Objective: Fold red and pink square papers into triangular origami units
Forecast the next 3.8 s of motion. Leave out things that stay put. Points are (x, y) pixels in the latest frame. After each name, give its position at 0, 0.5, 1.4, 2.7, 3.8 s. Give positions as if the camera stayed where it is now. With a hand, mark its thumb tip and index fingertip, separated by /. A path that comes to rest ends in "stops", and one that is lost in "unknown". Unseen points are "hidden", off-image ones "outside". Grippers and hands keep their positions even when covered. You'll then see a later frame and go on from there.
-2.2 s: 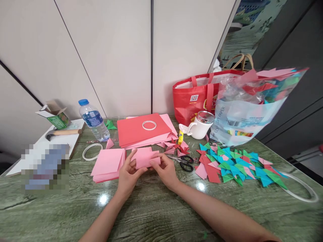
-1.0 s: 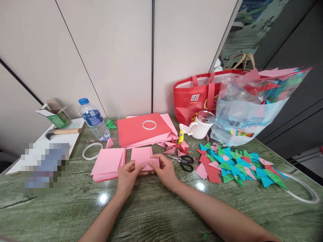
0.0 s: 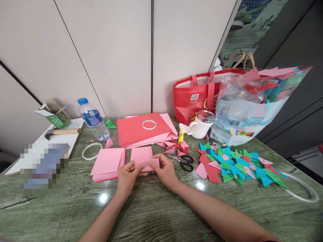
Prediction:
left hand: (147, 166)/(143, 167) (147, 165)/(142, 168) (147, 166)/(143, 168) (148, 168)/(150, 163) (143, 164)/(143, 158)
right hand: (150, 162)/(152, 161) (150, 162)/(152, 162) (150, 162)/(150, 162) (151, 159)/(151, 161) (149, 163)/(152, 151)

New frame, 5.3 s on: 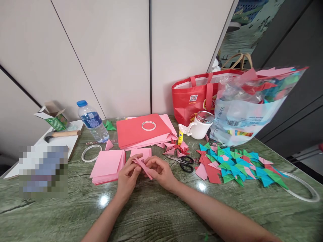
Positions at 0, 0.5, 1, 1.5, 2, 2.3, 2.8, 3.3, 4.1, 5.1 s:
pink square origami paper: (143, 167) (142, 165) (146, 167) (139, 164) (146, 159) (145, 163) (146, 166) stops
left hand: (141, 165)/(145, 170) (144, 167)/(143, 172) (144, 167)/(143, 160) (139, 163)/(137, 156) (144, 170)/(145, 155) (146, 167)/(143, 157) (145, 167)/(143, 159) (145, 167)/(143, 162) stops
right hand: (148, 171)/(147, 169) (147, 172)/(148, 163) (150, 165)/(152, 158) (152, 166)/(144, 166) (152, 161)/(152, 161) (149, 165)/(151, 153) (148, 166)/(150, 160) stops

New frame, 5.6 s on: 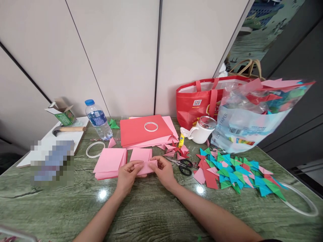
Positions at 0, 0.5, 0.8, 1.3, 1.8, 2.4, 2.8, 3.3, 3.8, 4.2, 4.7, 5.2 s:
pink square origami paper: (146, 167) (147, 170) (147, 169) (148, 169) (148, 168) (149, 165) (147, 164) (144, 162) (144, 166) (145, 167) (145, 163) (147, 161)
left hand: (144, 165)/(144, 162) (147, 169)/(146, 164) (150, 172)/(148, 168) (150, 172)/(148, 170) (147, 170)/(146, 155) (145, 169)/(146, 164) (143, 166)/(144, 161) (142, 164)/(142, 157) (141, 167)/(139, 153) (143, 166)/(139, 153) (142, 167)/(135, 150) (140, 166)/(146, 159)
right hand: (150, 164)/(151, 162) (148, 166)/(148, 168) (150, 164)/(150, 167) (151, 164)/(151, 167) (150, 163)/(150, 166) (146, 170)/(150, 158) (147, 167)/(150, 160) (159, 155)/(152, 153) (155, 160)/(146, 165) (153, 162)/(145, 164) (153, 162)/(149, 158) (157, 161)/(152, 162)

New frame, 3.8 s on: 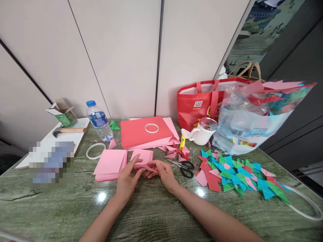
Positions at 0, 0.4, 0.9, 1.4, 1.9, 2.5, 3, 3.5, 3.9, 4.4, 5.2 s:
pink square origami paper: (146, 167) (146, 169) (146, 165) (148, 162) stops
left hand: (143, 168)/(140, 155) (144, 168)/(141, 154) (143, 169)/(136, 152) (142, 167)/(147, 160) (149, 174)/(151, 170) (147, 169)/(136, 149) (145, 168)/(139, 154) (145, 168)/(140, 155) (146, 168)/(143, 161) (148, 170)/(139, 176) (144, 168)/(138, 171)
right hand: (157, 161)/(147, 166) (155, 164)/(146, 166) (154, 164)/(151, 160) (158, 163)/(153, 164) (157, 163)/(151, 161) (148, 170)/(150, 164) (149, 169)/(151, 165) (148, 170)/(147, 170) (148, 170)/(146, 169) (149, 171)/(148, 169) (150, 171)/(146, 166)

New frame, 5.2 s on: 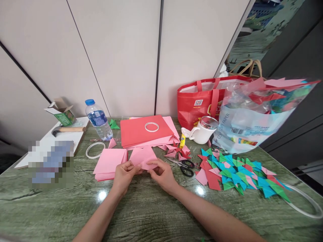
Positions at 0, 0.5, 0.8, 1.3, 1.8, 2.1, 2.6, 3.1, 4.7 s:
left hand: (144, 167)/(138, 170) (142, 164)/(138, 155) (140, 163)/(140, 159) (144, 165)/(143, 159) (149, 172)/(147, 160) (149, 171)/(147, 161) (149, 171)/(147, 160) (149, 170)/(146, 160) (142, 164)/(140, 151)
right hand: (150, 170)/(146, 165) (152, 165)/(149, 162) (152, 168)/(145, 164) (146, 172)/(147, 169) (149, 167)/(153, 165) (149, 167)/(153, 166) (149, 167)/(150, 168) (149, 169)/(149, 166) (153, 163)/(150, 159)

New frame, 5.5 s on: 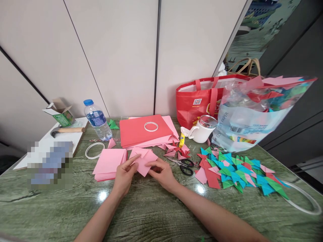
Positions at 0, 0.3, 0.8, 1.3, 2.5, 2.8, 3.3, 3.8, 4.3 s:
right hand: (148, 170)/(145, 166) (144, 175)/(145, 168) (149, 166)/(151, 167) (149, 165)/(151, 167) (150, 167)/(151, 161) (157, 161)/(153, 160) (152, 164)/(150, 162) (153, 165)/(147, 163) (146, 177)/(144, 170)

